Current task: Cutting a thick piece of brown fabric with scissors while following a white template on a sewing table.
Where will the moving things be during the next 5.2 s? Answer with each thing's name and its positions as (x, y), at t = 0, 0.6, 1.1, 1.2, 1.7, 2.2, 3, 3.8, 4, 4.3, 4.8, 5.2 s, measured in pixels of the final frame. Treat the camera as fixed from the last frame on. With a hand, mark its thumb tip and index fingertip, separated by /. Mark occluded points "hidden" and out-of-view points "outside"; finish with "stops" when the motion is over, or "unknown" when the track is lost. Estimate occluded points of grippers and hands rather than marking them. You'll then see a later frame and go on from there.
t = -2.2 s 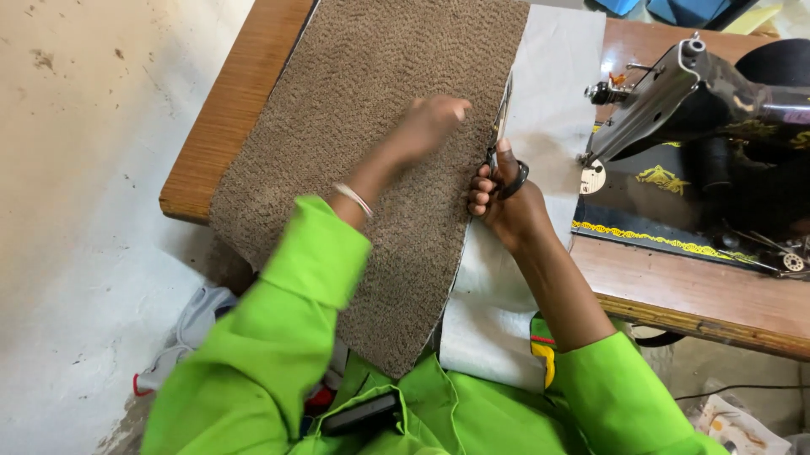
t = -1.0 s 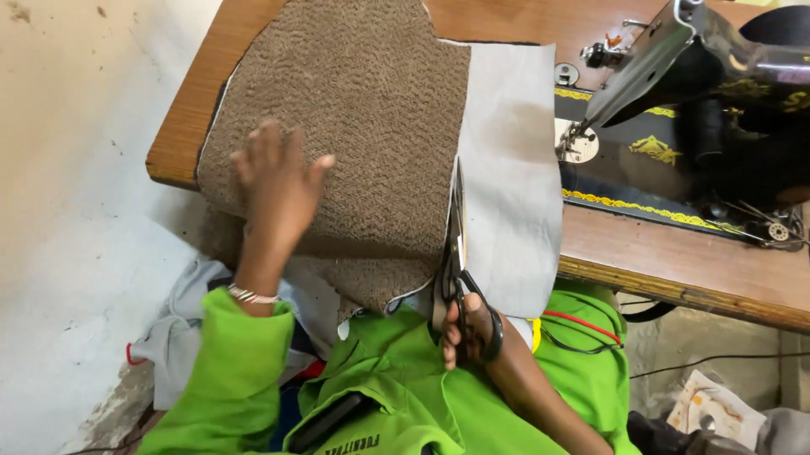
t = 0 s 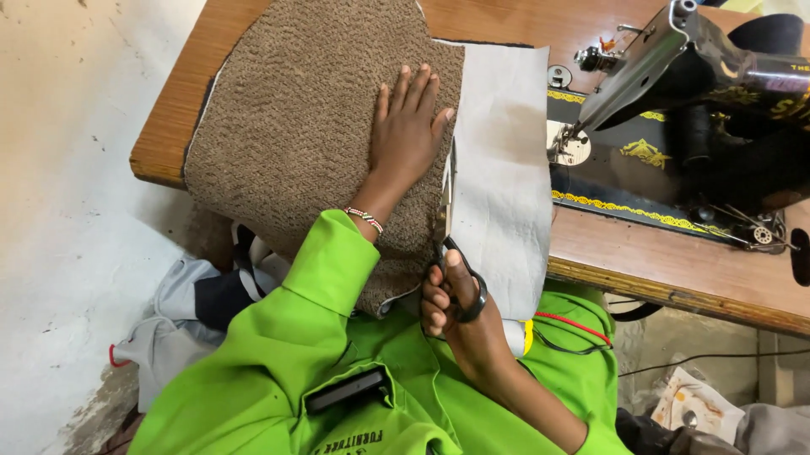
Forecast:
black-handled tailor's scissors: (447, 233) (448, 198) (449, 199) (447, 198) (450, 162) (450, 167) (458, 137) (464, 152) (467, 130) (466, 131) (463, 117) (463, 109)
left hand: (450, 110)/(435, 75) (449, 108)/(437, 78) (452, 110)/(437, 76) (451, 109)/(437, 76) (454, 103)/(436, 75) (455, 105)/(437, 77) (454, 104)/(436, 75) (446, 81)/(461, 49) stops
right hand: (453, 254)/(437, 283) (469, 208)/(428, 248) (456, 215)/(440, 245) (453, 213)/(433, 244) (468, 162)/(432, 201) (460, 164)/(434, 200) (469, 138)/(446, 174) (486, 146)/(452, 196) (485, 124)/(459, 178) (477, 126)/(462, 170) (480, 103)/(451, 157) (474, 97)/(461, 140)

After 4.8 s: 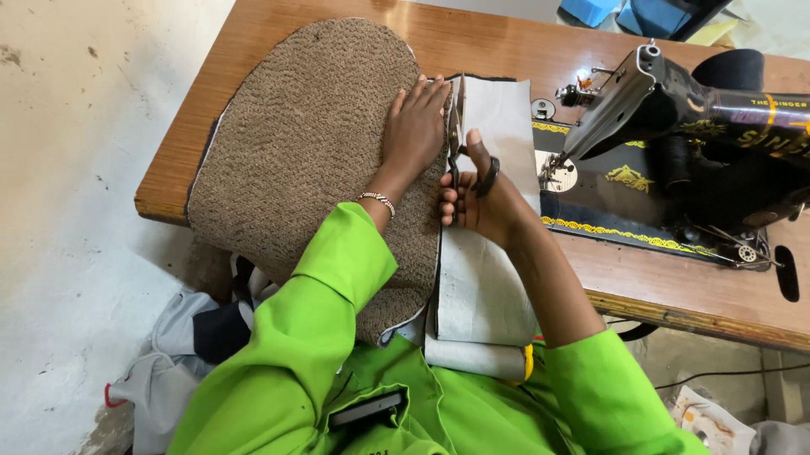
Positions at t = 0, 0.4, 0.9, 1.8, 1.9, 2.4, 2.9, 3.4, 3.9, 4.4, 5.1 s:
black-handled tailor's scissors: (456, 147) (456, 139) (467, 140) (472, 136) (472, 135) (472, 138) (472, 138) (472, 135) (477, 136) stops
right hand: (471, 133)/(446, 184) (466, 128)/(455, 168) (475, 144)/(458, 163) (481, 151)/(453, 157) (481, 151)/(453, 158) (481, 153)/(454, 158) (479, 154)/(453, 159) (479, 153)/(453, 158) (482, 152)/(459, 161) stops

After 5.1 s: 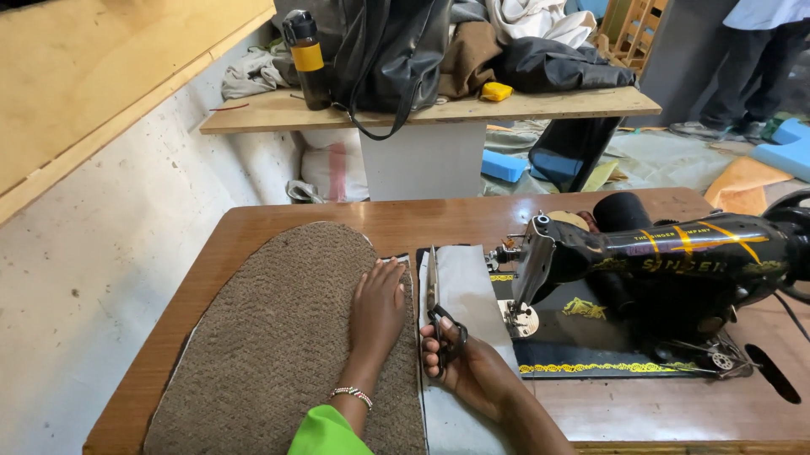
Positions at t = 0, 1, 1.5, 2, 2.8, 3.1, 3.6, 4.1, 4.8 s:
brown textured fabric piece: (291, 356) (296, 347) (296, 367) (298, 362) (299, 366) (299, 365) (299, 365) (298, 365) (295, 373)

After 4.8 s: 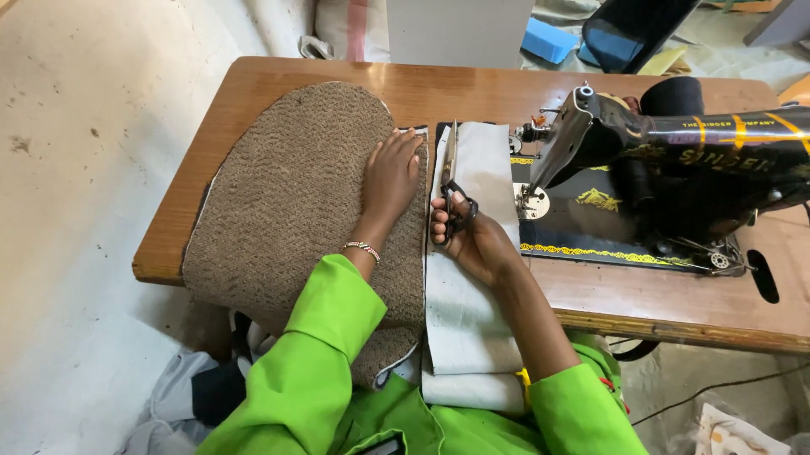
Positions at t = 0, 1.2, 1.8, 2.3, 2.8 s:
black-handled tailor's scissors: (449, 182) (642, 302) (599, 227) stops
white fabric strip with black backing: (471, 281) (479, 264) (495, 289) (664, 279) (653, 305)
left hand: (415, 159)/(421, 142) (494, 256)/(472, 190) (492, 316)/(493, 297) (527, 365)/(523, 264) (533, 372)/(550, 364)
right hand: (457, 196)/(432, 203) (639, 346)/(651, 334) (547, 330)/(559, 265) (581, 287)/(589, 255) (700, 284)/(684, 280)

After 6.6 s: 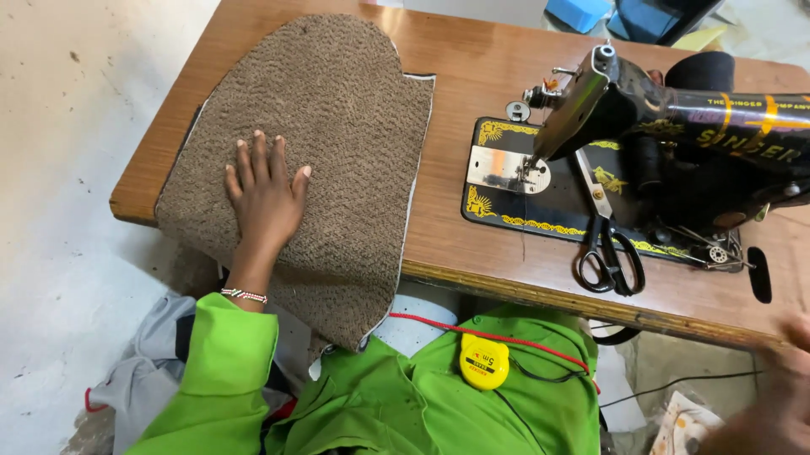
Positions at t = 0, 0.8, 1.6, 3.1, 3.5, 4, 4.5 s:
brown textured fabric piece: (304, 171) (296, 180) (315, 189) (350, 147) (348, 145) (348, 157) (348, 154)
left hand: (306, 167)/(277, 139) (211, 249)/(159, 231) (195, 270)/(196, 277) (406, 95)/(385, 57) stops

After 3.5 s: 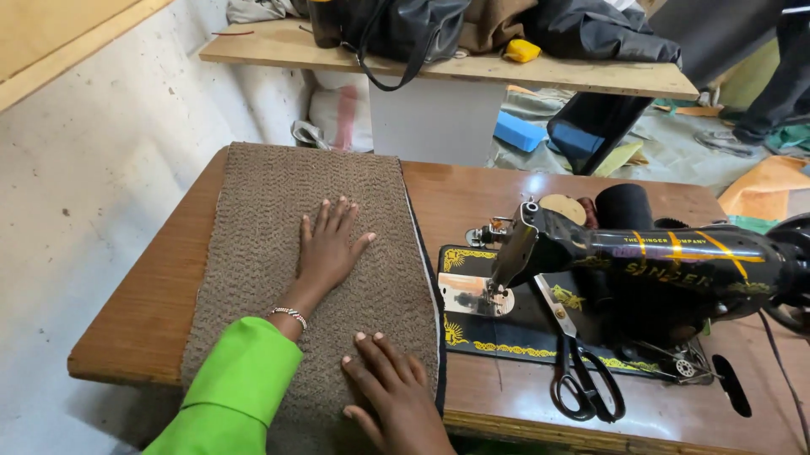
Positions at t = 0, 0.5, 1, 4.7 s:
black-handled tailor's scissors: (567, 334) (567, 334) (570, 333) (479, 406)
left hand: (371, 236)/(354, 205) (370, 235)/(355, 207) (371, 233)/(355, 207) (424, 313)/(419, 279)
right hand: (345, 408)/(344, 359) (399, 393)/(384, 377) (597, 385)/(605, 368) outside

